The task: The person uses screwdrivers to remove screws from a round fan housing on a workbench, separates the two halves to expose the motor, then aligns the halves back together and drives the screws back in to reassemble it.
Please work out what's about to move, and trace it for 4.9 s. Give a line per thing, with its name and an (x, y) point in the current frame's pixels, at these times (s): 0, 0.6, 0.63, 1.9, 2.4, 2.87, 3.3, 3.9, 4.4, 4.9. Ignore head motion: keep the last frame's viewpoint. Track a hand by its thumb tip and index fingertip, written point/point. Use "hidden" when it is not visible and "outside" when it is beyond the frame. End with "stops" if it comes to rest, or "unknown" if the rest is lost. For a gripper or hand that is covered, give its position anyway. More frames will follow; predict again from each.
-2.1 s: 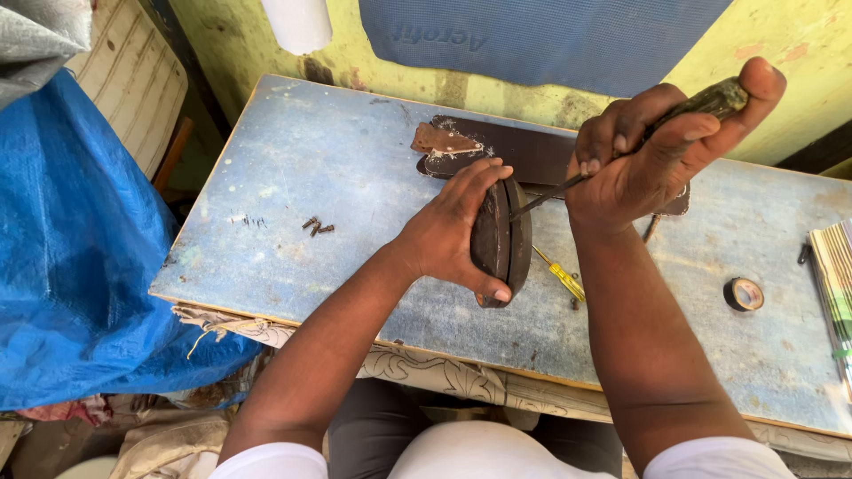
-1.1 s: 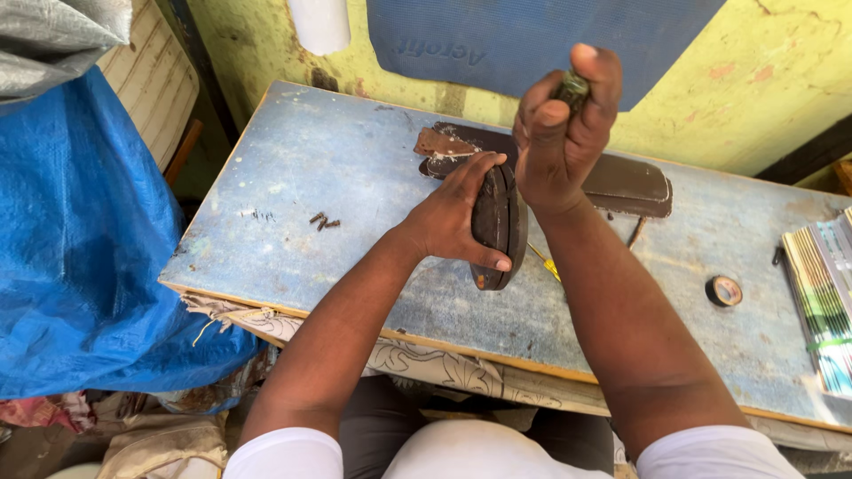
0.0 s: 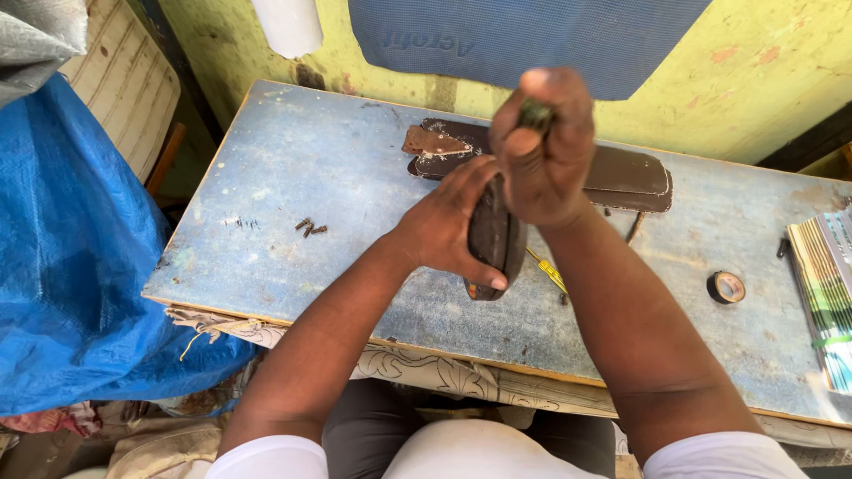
round dark brown fan motor housing: (495, 234) (496, 227) (495, 226) (494, 232) (480, 226) (500, 228) (500, 217) (508, 225) (486, 263) (477, 241)
long screwdriver with worn olive-yellow handle: (528, 140) (555, 92) (554, 101) (552, 126) (598, 135) (632, 142) (631, 136) (631, 147) (601, 173) (628, 207)
left hand: (501, 287)/(499, 165) (496, 285)/(499, 163) (497, 283)/(498, 162) (494, 277)/(504, 164) (486, 265)/(491, 155) (500, 276)/(514, 162) (511, 254)/(501, 144) (512, 281)/(459, 209) (463, 304)/(460, 234) (460, 258)/(443, 210)
right hand: (527, 142)/(538, 78) (570, 102)/(578, 31) (565, 110)/(576, 38) (554, 125)/(554, 72) (516, 203)/(512, 188) (725, 113)/(716, 78) (704, 120)/(710, 77) (711, 120)/(715, 81) (684, 111)/(680, 87) (707, 170)/(718, 166)

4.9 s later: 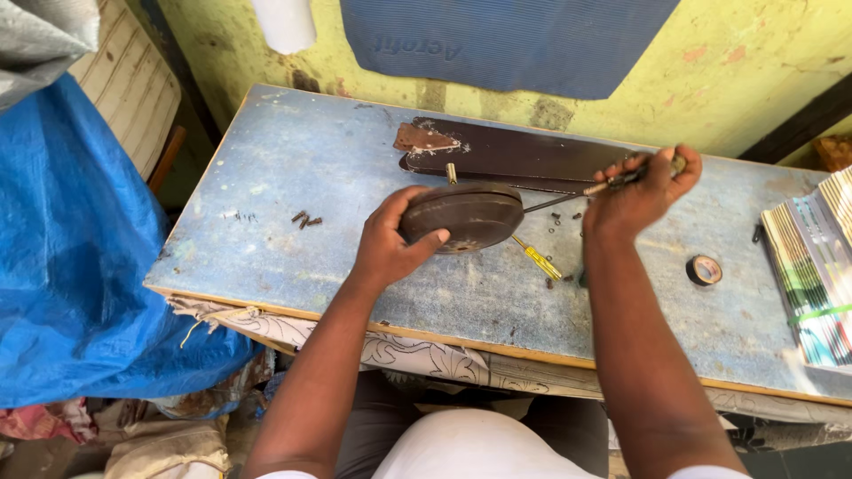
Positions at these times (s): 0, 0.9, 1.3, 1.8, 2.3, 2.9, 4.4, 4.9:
round dark brown fan motor housing: (462, 218) (455, 205) (462, 211) (462, 206) (462, 215) (467, 221) (478, 222) (479, 221)
long screwdriver with worn olive-yellow handle: (602, 186) (585, 231) (596, 235) (585, 255) (574, 265) (562, 259) stops
green-handled screwdriver: (584, 270) (584, 270) (584, 270) (584, 270) (584, 270) (606, 231) (508, 93) (497, 95)
left hand: (446, 234)/(430, 191) (433, 201)/(413, 179) (453, 216)/(423, 182) (451, 199)/(424, 173) (452, 217)/(425, 184) (462, 228)/(434, 189) (488, 233)/(450, 192) (488, 230)/(451, 187)
right hand: (671, 147)/(681, 144) (603, 245)/(599, 242) (620, 265)/(625, 257) (597, 280)/(602, 276) (590, 284)/(590, 287) (594, 277)/(575, 259) (598, 51)/(564, 17) (569, 67)/(536, 34)

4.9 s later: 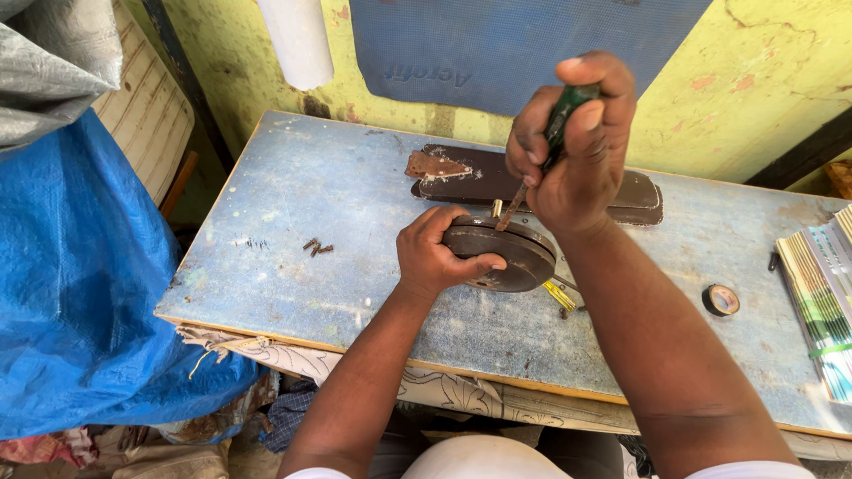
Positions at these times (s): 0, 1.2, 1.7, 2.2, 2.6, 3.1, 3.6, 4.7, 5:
round dark brown fan motor housing: (498, 254) (491, 268) (523, 254) (513, 248) (513, 246) (499, 245) (490, 245) (499, 248) (500, 246)
long screwdriver with worn olive-yellow handle: (570, 286) (570, 286) (586, 281) (600, 277) (610, 283) (603, 308) (605, 300) (641, 239) (639, 232)
green-handled screwdriver: (543, 162) (523, 238) (581, 182) (484, 158) (473, 151) (405, 146) (364, 165) (436, 168) (460, 161)
left hand: (507, 265)/(468, 219) (526, 227)/(487, 200) (536, 214)/(516, 214) (515, 197)/(512, 198) (510, 198)/(512, 185) (470, 183)/(473, 153) (446, 189)/(446, 166) (353, 137)/(421, 98) (444, 160)/(480, 173)
right hand: (603, 120)/(568, 85) (533, 253)/(502, 210) (624, 162)/(585, 106) (582, 287)/(580, 264) (577, 281)/(582, 278) (564, 290)/(556, 272) (564, 285)/(554, 262) (529, 292)/(571, 252) (523, 288)/(564, 248)

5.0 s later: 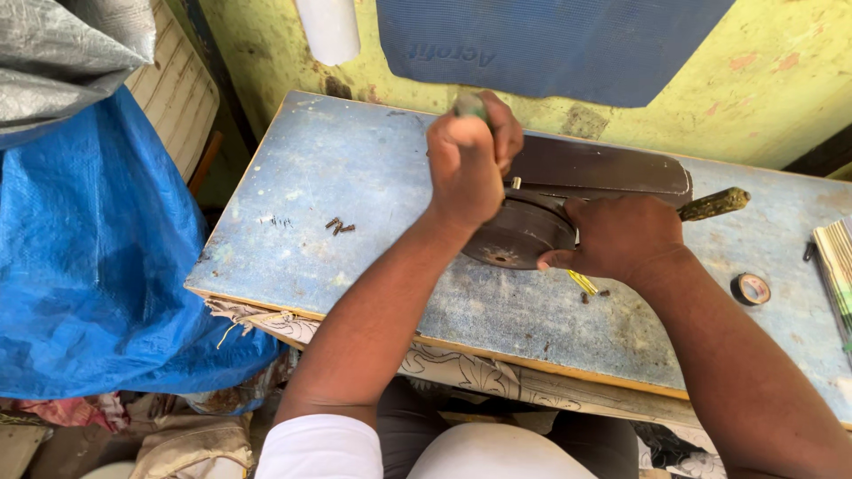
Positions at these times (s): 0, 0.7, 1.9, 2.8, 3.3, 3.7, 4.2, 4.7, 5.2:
round dark brown fan motor housing: (516, 230) (499, 230) (492, 221) (502, 224) (508, 224) (510, 219) (513, 218) (510, 237) (493, 230)
long screwdriver with worn olive-yellow handle: (663, 216) (637, 193) (643, 178) (648, 181) (651, 207) (656, 211) (661, 221) (641, 267) (605, 281)
green-handled screwdriver: (477, 140) (480, 134) (429, 144) (454, 139) (399, 231) (389, 263) stops
left hand: (460, 137)/(497, 152) (507, 121)/(510, 138) (401, 94)/(435, 125) (483, 129)/(487, 138) (474, 203)/(463, 160) (480, 200)/(479, 169) (490, 229)/(461, 187) (489, 207)/(464, 207) (466, 180)/(463, 188)
right hand: (539, 272)/(583, 233) (528, 267)/(556, 221) (533, 251)/(560, 214) (545, 258)/(573, 225) (543, 256)/(570, 221) (546, 254)/(570, 218) (550, 252)/(575, 223) (561, 250)/(574, 275) (548, 224)/(548, 275)

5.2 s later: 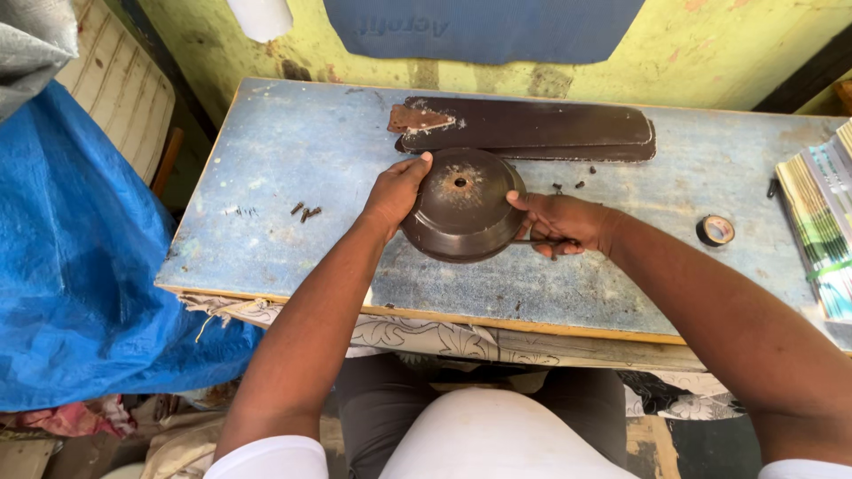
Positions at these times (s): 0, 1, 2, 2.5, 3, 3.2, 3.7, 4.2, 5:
long screwdriver with worn olive-yellow handle: (575, 243) (570, 257) (574, 263) (589, 239) (615, 245) (618, 258) (612, 239) (576, 252) (600, 202)
left hand: (429, 156)/(430, 165) (424, 169)/(413, 159) (426, 161)/(421, 145) (397, 176)/(405, 168) (433, 167)/(430, 155) (430, 165)/(429, 153) stops
right hand: (513, 192)/(520, 243) (545, 238)/(542, 235) (541, 248)/(537, 237) (557, 238)/(539, 215) (579, 239)/(562, 215) (577, 249)/(569, 236) (560, 234)/(553, 231) (548, 234)/(546, 225) (573, 212)/(546, 200)

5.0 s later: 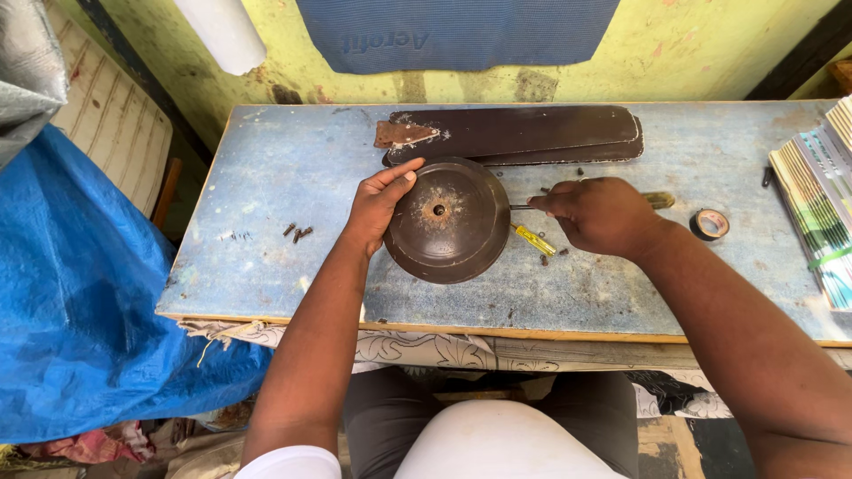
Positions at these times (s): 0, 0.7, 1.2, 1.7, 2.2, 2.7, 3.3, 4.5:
round dark brown fan motor housing: (446, 220) (458, 207) (467, 199) (456, 204) (458, 209) (456, 213) (458, 221) (454, 205)
long screwdriver with worn olive-yellow handle: (592, 204) (580, 233) (563, 281) (545, 293) (541, 293) (526, 292) (538, 303) (567, 280)
left hand: (413, 176)/(420, 163) (446, 180)/(411, 166) (463, 198)/(443, 151) (463, 229)/(429, 170) (499, 210)/(444, 145) (498, 216)/(451, 151) (489, 222)/(438, 153) (463, 186)/(416, 152)
right hand: (565, 216)/(537, 205) (558, 224)/(538, 208) (533, 269)/(514, 245) (514, 293)/(496, 262) (508, 300)/(491, 275) (491, 293)/(498, 281) (507, 298)/(510, 275) (536, 272)/(528, 254)

